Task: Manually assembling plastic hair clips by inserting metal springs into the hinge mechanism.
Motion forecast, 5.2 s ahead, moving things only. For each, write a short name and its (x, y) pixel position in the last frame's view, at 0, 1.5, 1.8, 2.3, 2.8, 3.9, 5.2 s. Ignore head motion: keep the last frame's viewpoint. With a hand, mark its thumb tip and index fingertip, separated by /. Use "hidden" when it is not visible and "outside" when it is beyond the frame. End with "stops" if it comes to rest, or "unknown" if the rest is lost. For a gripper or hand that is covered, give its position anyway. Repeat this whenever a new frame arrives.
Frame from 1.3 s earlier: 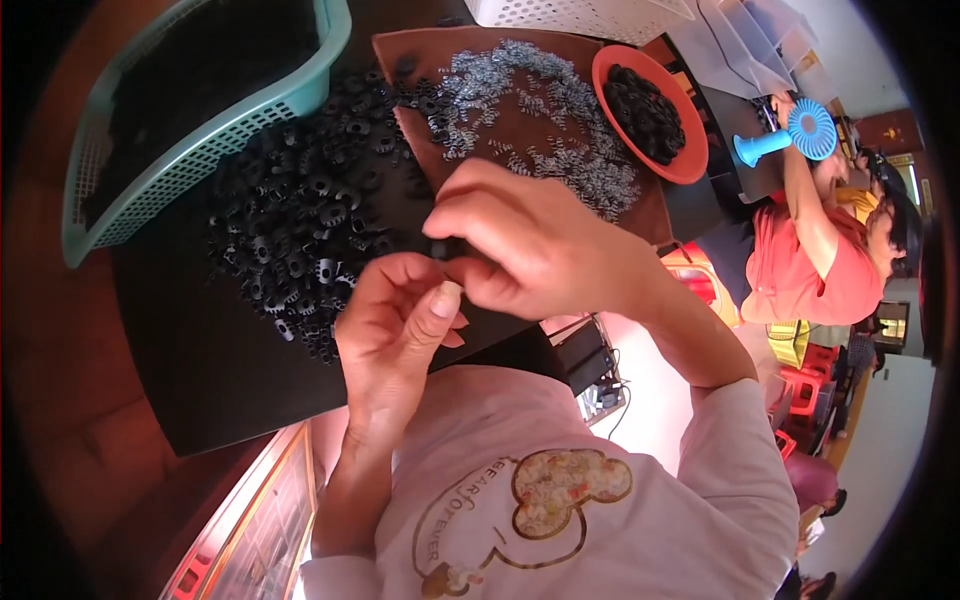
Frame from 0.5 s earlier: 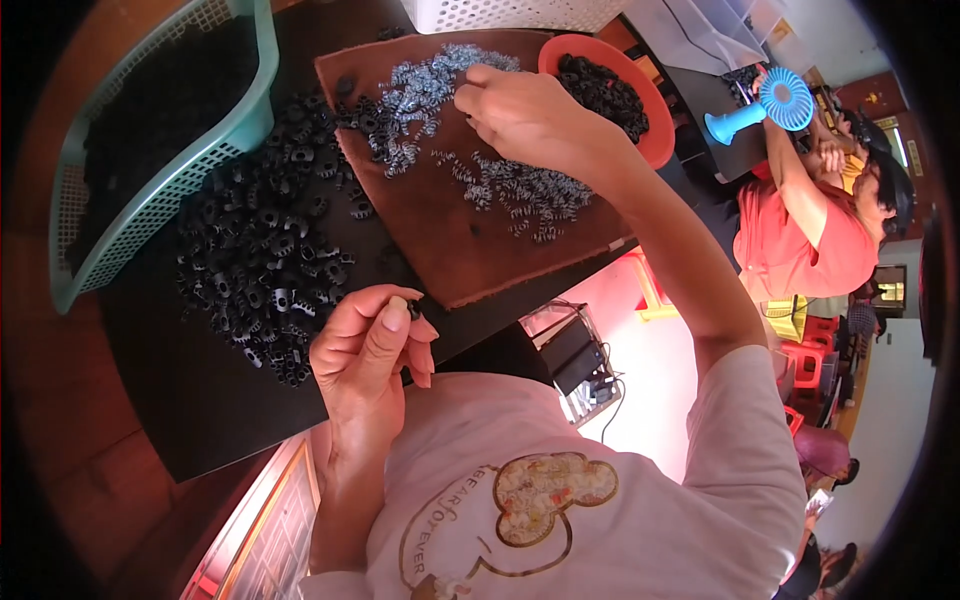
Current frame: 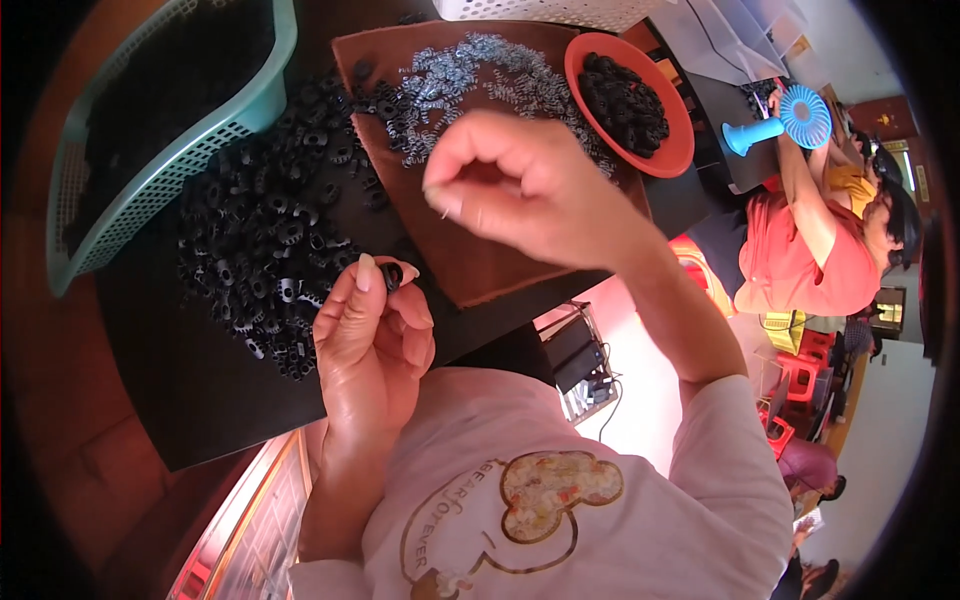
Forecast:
black hair clip half: (390, 276) (401, 308) (400, 305) (350, 278) (364, 271) (398, 292) (403, 303)
black hair clip half: hidden hidden hidden hidden (393, 225) (408, 284) (407, 290)
left hand: (356, 266)/(403, 272) (370, 302)/(408, 296) (367, 297)/(409, 291) (312, 279)/(360, 263) (327, 272)/(364, 272) (364, 288)/(397, 284) (381, 295)/(413, 307)
right hand: (446, 204)/(445, 187) (383, 165)/(381, 161) (383, 167)/(385, 165) (341, 166)/(340, 162) (413, 226)/(411, 218) (425, 294)/(429, 291) (425, 290)/(432, 287)

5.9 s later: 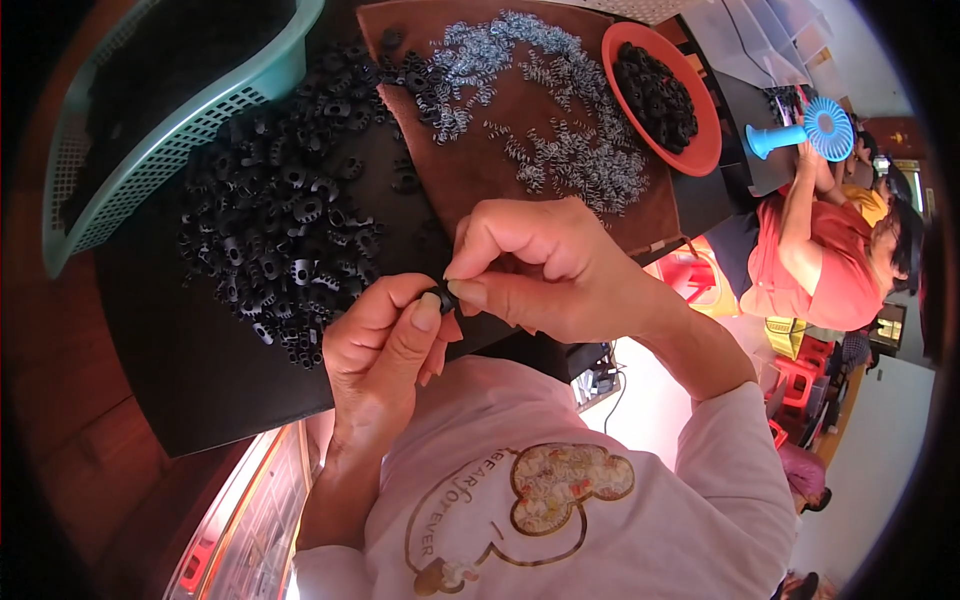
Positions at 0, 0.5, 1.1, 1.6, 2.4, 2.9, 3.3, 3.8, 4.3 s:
black hair clip half: (438, 298) (435, 294) (438, 290) (453, 296) (610, 169) hidden hidden hidden hidden
black hair clip half: (405, 183) (405, 183) (405, 183) (405, 183) (405, 183) (405, 183) (404, 200) (414, 234) (413, 290)
left hand: (426, 300)/(448, 296) (427, 301)/(446, 294) (411, 299)/(430, 287) (426, 305)/(444, 289) (452, 280)/(477, 259) (458, 304)/(476, 294) (461, 306)/(479, 299) (415, 296)/(444, 291) (388, 301)/(421, 283)
right hand: (467, 294)/(472, 291) (469, 292)/(472, 290) (446, 325)/(459, 264) (458, 309)/(454, 263) (594, 194)/(622, 152) (616, 118)/(612, 106) (428, 189)/(436, 179) (434, 252)/(427, 227) (497, 173)/(485, 152)

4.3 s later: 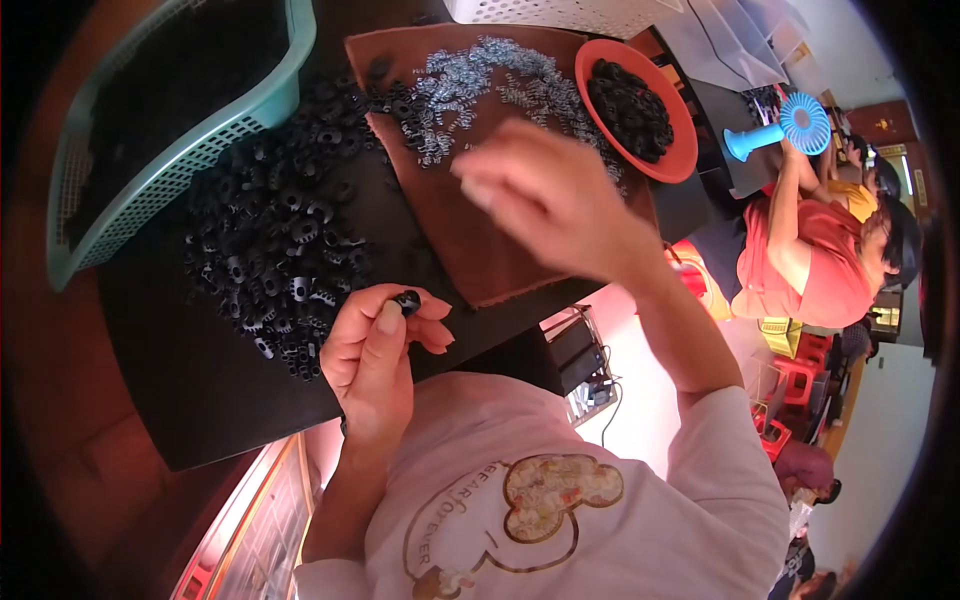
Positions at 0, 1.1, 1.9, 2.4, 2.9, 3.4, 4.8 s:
black hair clip half: (406, 301) hidden (396, 280) (391, 276) (398, 286) (401, 288) (401, 299)
small metal spring: hidden hidden hidden (504, 149) (499, 162) (476, 211) hidden
right hand: (481, 191)/(469, 172) (500, 158)/(489, 145) (501, 135)/(491, 123) (528, 141)/(518, 137) (514, 159)/(511, 161) (490, 207)/(498, 210) (449, 327)/(458, 309)

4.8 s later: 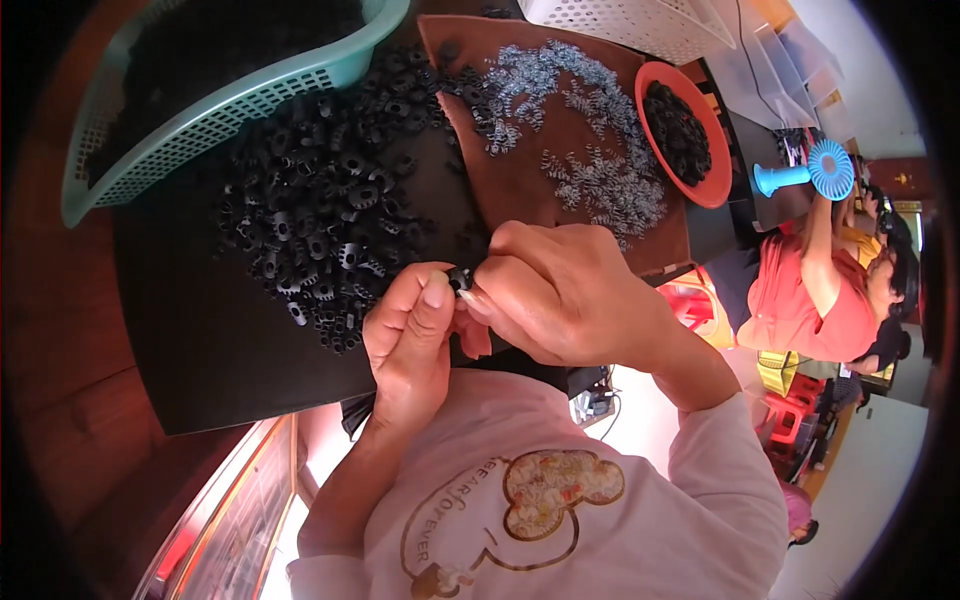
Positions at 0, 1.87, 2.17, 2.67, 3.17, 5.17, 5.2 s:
black hair clip half: (459, 279) (478, 299) (480, 297) (462, 287) (461, 276) (474, 284) (474, 284)
black hair clip half: hidden hidden hidden (456, 212) (494, 253) (488, 269) (487, 269)
left hand: (429, 283)/(467, 276) (454, 296)/(485, 304) (453, 297)/(485, 302) (438, 289)/(471, 285) (435, 282)/(467, 273) (456, 287)/(485, 282) (457, 287)/(485, 281)
right hand: (500, 313)/(518, 295) (441, 197)/(438, 186) (427, 190)/(428, 178) (465, 222)/(471, 211) (504, 263)/(502, 249) (501, 280)/(504, 281) (502, 279)/(505, 280)

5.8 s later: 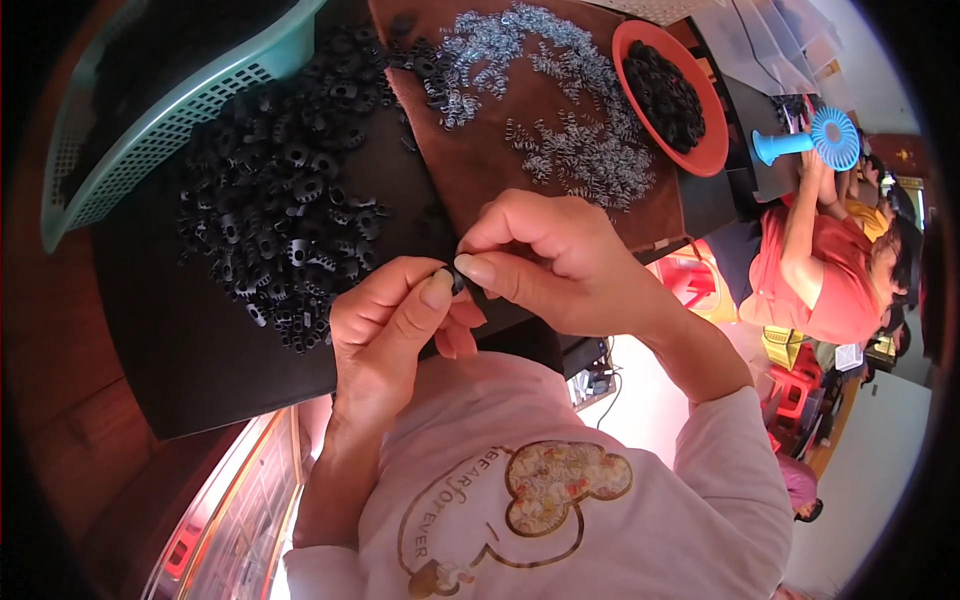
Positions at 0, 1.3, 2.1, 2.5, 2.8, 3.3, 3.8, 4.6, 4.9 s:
black hair clip half: (453, 280) (436, 258) (434, 268) (438, 273) (442, 277) (443, 274) (442, 271) (684, 85) hidden
black hair clip half: (458, 265) (441, 244) hidden hidden hidden hidden hidden hidden hidden
left hand: (437, 283)/(464, 286) (402, 272)/(430, 249) (399, 283)/(423, 258) (415, 283)/(448, 268) (420, 287)/(453, 273) (402, 282)/(427, 258) (414, 277)/(448, 258) (440, 279)/(470, 264) (453, 281)/(479, 269)
right hand: (469, 281)/(477, 263) (450, 280)/(456, 233) (456, 290)/(482, 264) (467, 281)/(479, 253) (464, 286)/(474, 265) (455, 299)/(460, 247) (467, 294)/(465, 241) (691, 101)/(686, 106) (600, 101)/(595, 92)

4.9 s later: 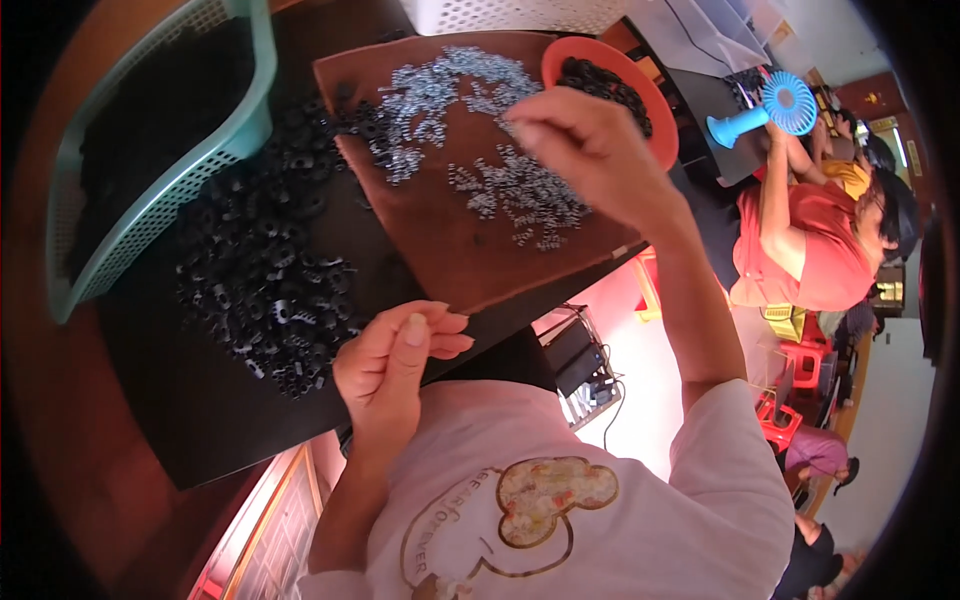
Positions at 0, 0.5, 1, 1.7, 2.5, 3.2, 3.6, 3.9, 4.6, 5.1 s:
black hair clip half: hidden (321, 212) (384, 307) (400, 316) (405, 317) (404, 328) (399, 328) (396, 327) (405, 324) (405, 324)
left hand: (415, 322)/(440, 307) (413, 326)/(438, 311) (352, 313)/(395, 299) (373, 324)/(401, 311) (377, 320)/(405, 314) (374, 330)/(409, 316) (370, 327)/(405, 314) (363, 329)/(396, 313) (378, 327)/(403, 315) (377, 327)/(404, 312)
right hand: (526, 132)/(522, 124) (340, 214)/(345, 198) (423, 320)/(392, 297) (482, 140)/(465, 131) (457, 148)/(460, 140) (442, 305)/(454, 302) (428, 331)/(435, 308) (415, 341)/(396, 314) (381, 212)/(365, 204) (360, 229)/(341, 217)

